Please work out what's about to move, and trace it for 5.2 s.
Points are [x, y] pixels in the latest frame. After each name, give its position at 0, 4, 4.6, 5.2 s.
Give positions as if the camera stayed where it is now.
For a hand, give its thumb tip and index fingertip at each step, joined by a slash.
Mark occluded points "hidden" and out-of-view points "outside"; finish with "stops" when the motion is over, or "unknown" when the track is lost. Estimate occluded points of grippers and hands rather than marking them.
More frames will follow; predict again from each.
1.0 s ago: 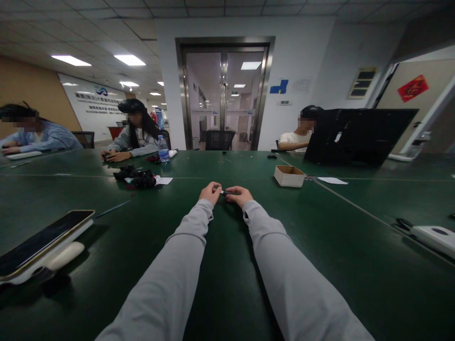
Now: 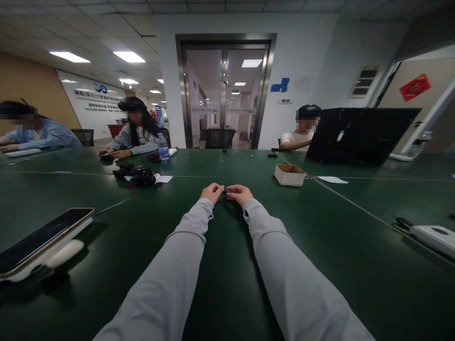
small black device with a silver part: [225, 190] [212, 194] [217, 192] [222, 189]
left hand: [223, 188]/[222, 190] [219, 197]/[217, 194] unknown

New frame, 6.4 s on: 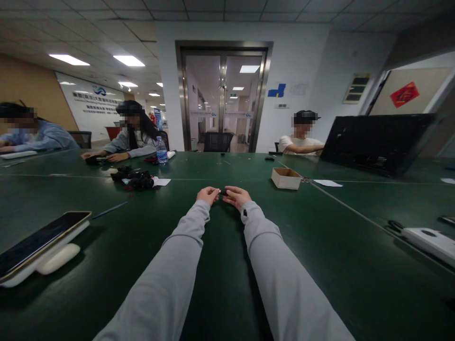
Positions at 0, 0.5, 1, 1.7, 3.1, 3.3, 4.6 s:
left hand: [219, 190]/[219, 192] [218, 187]/[218, 196] [217, 187]/[215, 201] [215, 187]/[214, 200] [222, 192]/[220, 190] stops

